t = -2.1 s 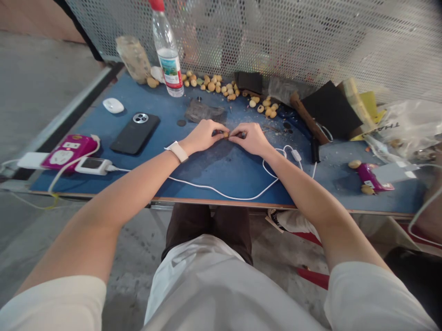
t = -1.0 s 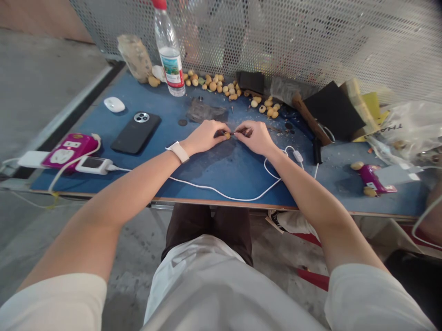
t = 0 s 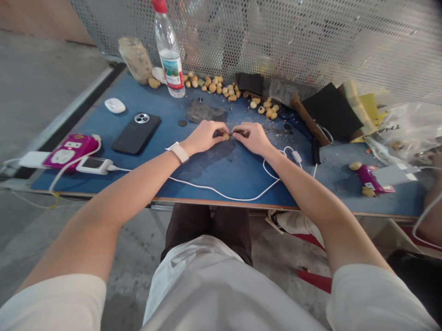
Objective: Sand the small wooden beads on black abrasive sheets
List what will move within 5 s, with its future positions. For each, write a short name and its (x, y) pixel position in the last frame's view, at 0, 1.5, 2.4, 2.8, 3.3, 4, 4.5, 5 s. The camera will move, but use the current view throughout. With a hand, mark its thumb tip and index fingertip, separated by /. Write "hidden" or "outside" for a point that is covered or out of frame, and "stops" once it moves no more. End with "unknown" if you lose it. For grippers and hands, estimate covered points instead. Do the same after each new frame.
worn black sandpaper sheet: (207, 112) (207, 112) (207, 112) (207, 112) (207, 112) (274, 126) (249, 125) (240, 132)
thin metal pin tool: (232, 134) (231, 134) (232, 134) (232, 133) (247, 123) hidden hidden hidden
right hand: (230, 134)/(229, 136) (227, 134)/(229, 135) (227, 134)/(228, 135) (227, 133)/(229, 134) (242, 123)/(242, 122) (258, 140)/(270, 116) (241, 140)/(245, 107) (226, 139)/(226, 119)

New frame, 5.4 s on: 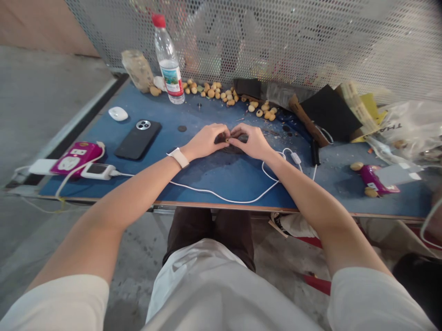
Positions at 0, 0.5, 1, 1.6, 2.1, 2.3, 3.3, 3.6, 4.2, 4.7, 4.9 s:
small tan wooden bead: (228, 140) (235, 140) (245, 139) (242, 140) (240, 140) (237, 143) (236, 142) (236, 140) (237, 145) (239, 147) (241, 141)
worn black sandpaper sheet: (238, 139) (228, 142) (231, 142) (225, 138) (228, 142) (227, 141) (231, 143) stops
left hand: (226, 144)/(227, 140) (225, 149)/(230, 138) (225, 148)/(231, 139) (212, 141)/(225, 135) (227, 146)/(229, 141) stops
right hand: (223, 142)/(229, 137) (235, 146)/(233, 141) (244, 145)/(242, 142) (240, 144)/(239, 140) (238, 144)/(236, 143) (235, 145)/(232, 143) (234, 144)/(230, 144) (233, 142)/(229, 143) (238, 144)/(233, 145) (237, 148)/(235, 148) (237, 144)/(235, 143)

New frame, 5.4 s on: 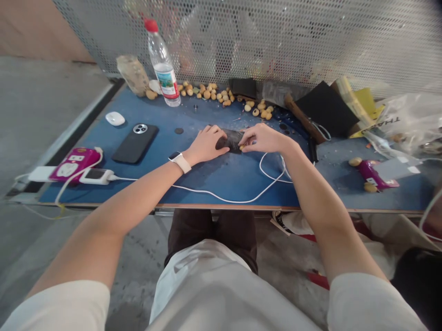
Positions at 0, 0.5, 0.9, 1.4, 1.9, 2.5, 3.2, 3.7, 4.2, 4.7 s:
small tan wooden bead: (242, 147) (240, 131) (240, 148) (239, 150) (241, 144) (241, 148) (240, 143) (242, 146) (239, 145) (240, 140)
right hand: (238, 150)/(237, 147) (236, 132)/(234, 130) (236, 152)/(235, 148) (236, 152)/(233, 150) (238, 147)/(236, 145) (237, 149)/(236, 147) (234, 147)/(232, 143) (237, 150)/(236, 149) (235, 149)/(232, 149) (236, 143)/(232, 143)

